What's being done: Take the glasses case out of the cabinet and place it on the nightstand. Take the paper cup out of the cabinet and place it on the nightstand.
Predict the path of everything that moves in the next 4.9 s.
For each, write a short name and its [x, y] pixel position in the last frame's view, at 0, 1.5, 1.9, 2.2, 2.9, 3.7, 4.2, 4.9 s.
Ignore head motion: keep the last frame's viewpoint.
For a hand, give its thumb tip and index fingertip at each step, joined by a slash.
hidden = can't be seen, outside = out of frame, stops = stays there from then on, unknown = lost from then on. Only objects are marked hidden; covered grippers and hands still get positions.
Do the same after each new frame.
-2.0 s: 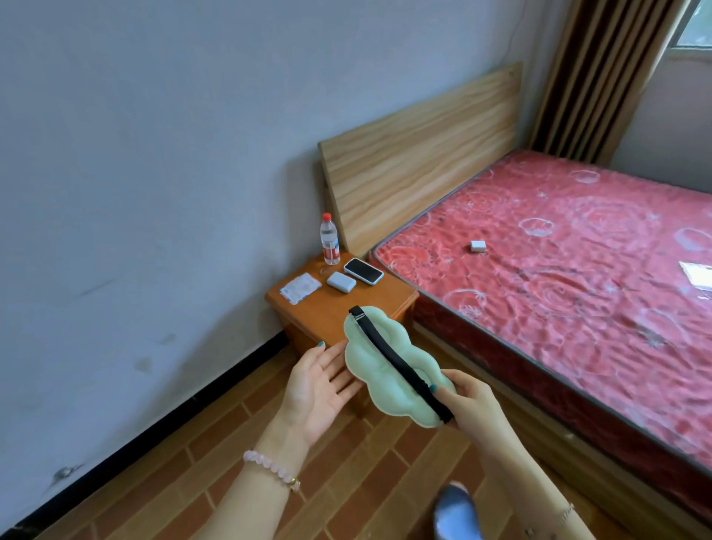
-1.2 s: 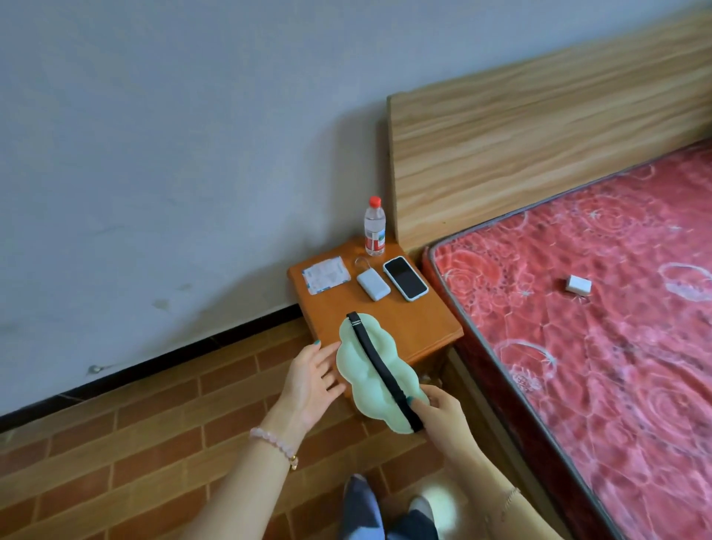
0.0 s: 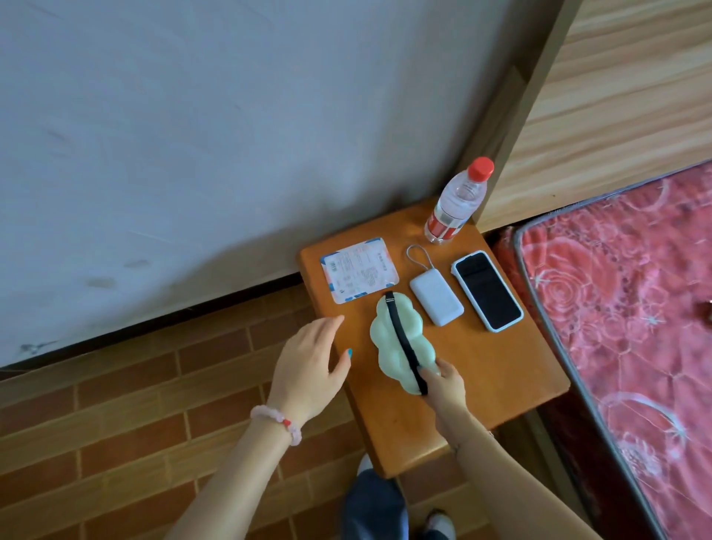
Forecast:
green cloud-shaped eye mask with black strap: [402, 343] outside outside outside hidden hidden hidden hidden

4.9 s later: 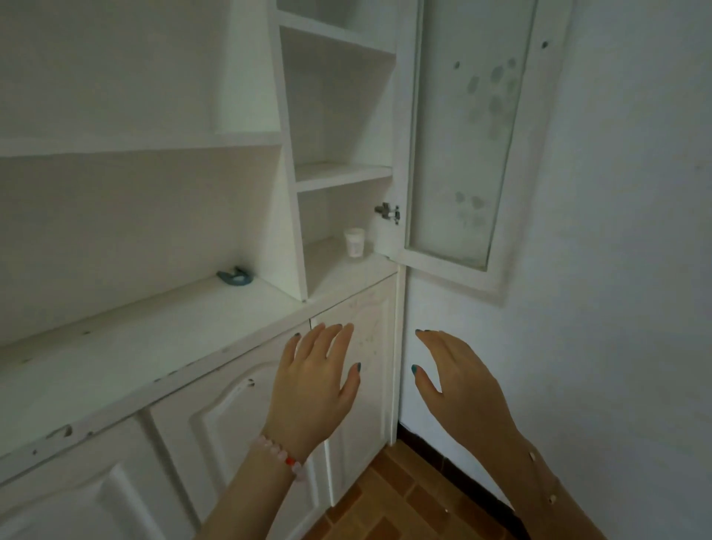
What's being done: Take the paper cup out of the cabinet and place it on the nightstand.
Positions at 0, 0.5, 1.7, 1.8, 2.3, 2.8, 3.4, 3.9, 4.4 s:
white paper cup: [354, 242] [354, 242] [355, 241] [355, 241] [361, 237] [367, 248] [352, 253] [311, 282] [286, 402]
left hand: [354, 364]/[344, 337] [348, 309]/[340, 295] [346, 260]/[336, 255] [344, 260]/[334, 255] [348, 259]/[341, 250] [351, 242]/[355, 240] [332, 249]/[341, 246] [301, 278]/[299, 281] [307, 418]/[284, 414]
right hand: [418, 365]/[422, 340] [387, 304]/[389, 286] [348, 255]/[356, 245] [350, 256]/[357, 248] [355, 252]/[361, 246] [365, 262]/[367, 252] [352, 267]/[354, 255] [320, 297]/[311, 282] [322, 412]/[286, 398]

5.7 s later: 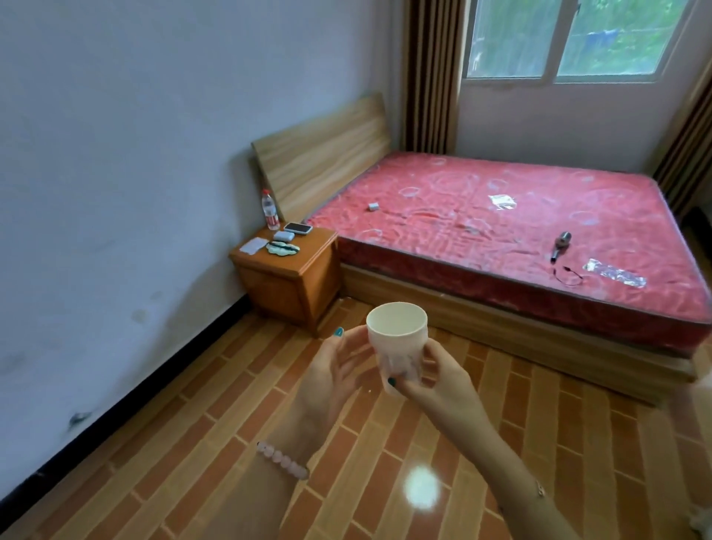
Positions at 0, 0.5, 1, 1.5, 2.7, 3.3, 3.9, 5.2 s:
white paper cup: [397, 344] [365, 261] [317, 204] [289, 191] [295, 213] [298, 227] stops
left hand: [339, 333]/[373, 330] [325, 256]/[348, 253] [287, 199]/[304, 198] [266, 186]/[278, 186] [274, 204]/[271, 203] [273, 216]/[270, 218] [277, 210]/[272, 208] [286, 147]/[285, 141]
right hand: [387, 373]/[402, 339] [364, 281]/[368, 257] [315, 218]/[319, 203] [287, 201]/[291, 191] [293, 218]/[298, 215] [292, 230]/[300, 226] [305, 221]/[311, 213] [303, 141]/[310, 133]

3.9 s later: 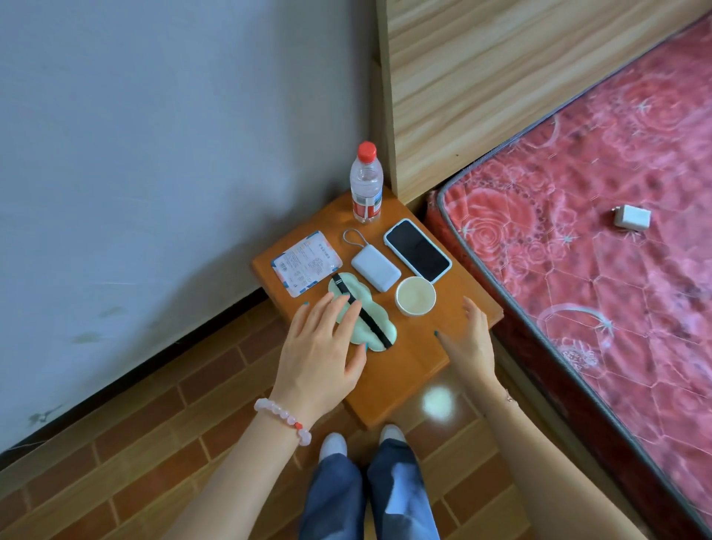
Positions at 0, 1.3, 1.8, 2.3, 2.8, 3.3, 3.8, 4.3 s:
left hand: [361, 347]/[352, 307] [582, 439]/[593, 277] outside unknown
right hand: [437, 328]/[465, 294] outside unknown

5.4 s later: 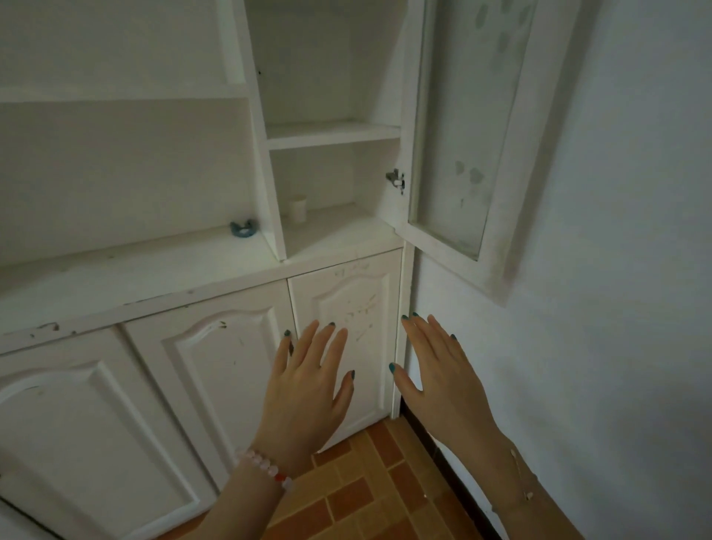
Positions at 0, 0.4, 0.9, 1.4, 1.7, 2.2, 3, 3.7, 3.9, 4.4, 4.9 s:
white paper cup: [297, 208] [297, 208] [297, 208] [297, 208] [300, 209] [294, 210] [334, 206] [347, 228] [346, 231] [333, 243] [320, 277]
left hand: [351, 371]/[339, 340] [343, 278]/[336, 261] [324, 243]/[319, 230] [322, 238]/[312, 227] [317, 240]/[305, 227] [309, 241]/[296, 230] [328, 224]/[317, 215] [329, 213]/[336, 216] [323, 221]/[333, 220] [309, 235]/[316, 235] [302, 271]/[301, 271]
right hand: [390, 360]/[404, 311] [376, 274]/[385, 245] [344, 228]/[348, 211] [316, 220]/[322, 203] [298, 218]/[302, 203] [292, 219]/[297, 213] [330, 218]/[334, 206] [344, 238]/[348, 226] [341, 242]/[347, 231] [327, 256]/[334, 241] [320, 290]/[318, 269]

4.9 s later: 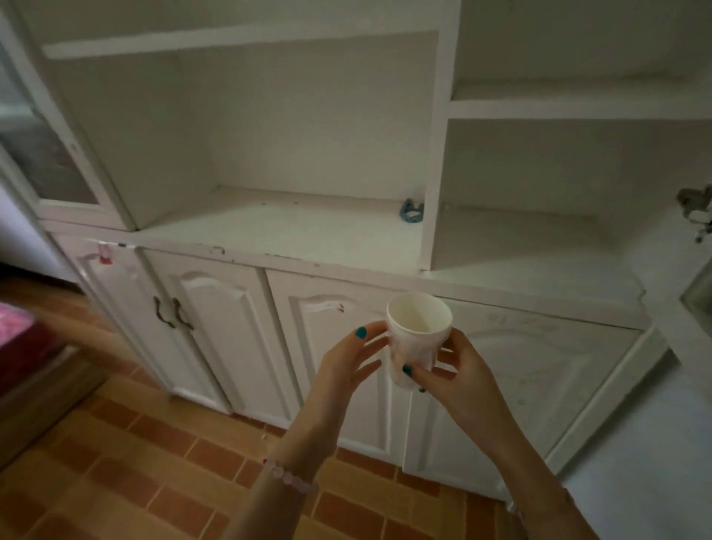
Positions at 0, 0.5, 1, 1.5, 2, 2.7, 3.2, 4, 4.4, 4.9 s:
white paper cup: [417, 337] [140, 492] hidden hidden hidden hidden hidden hidden hidden hidden
left hand: [370, 327]/[388, 319] outside/[75, 523] unknown
right hand: [398, 361]/[422, 323] outside/[147, 472] unknown

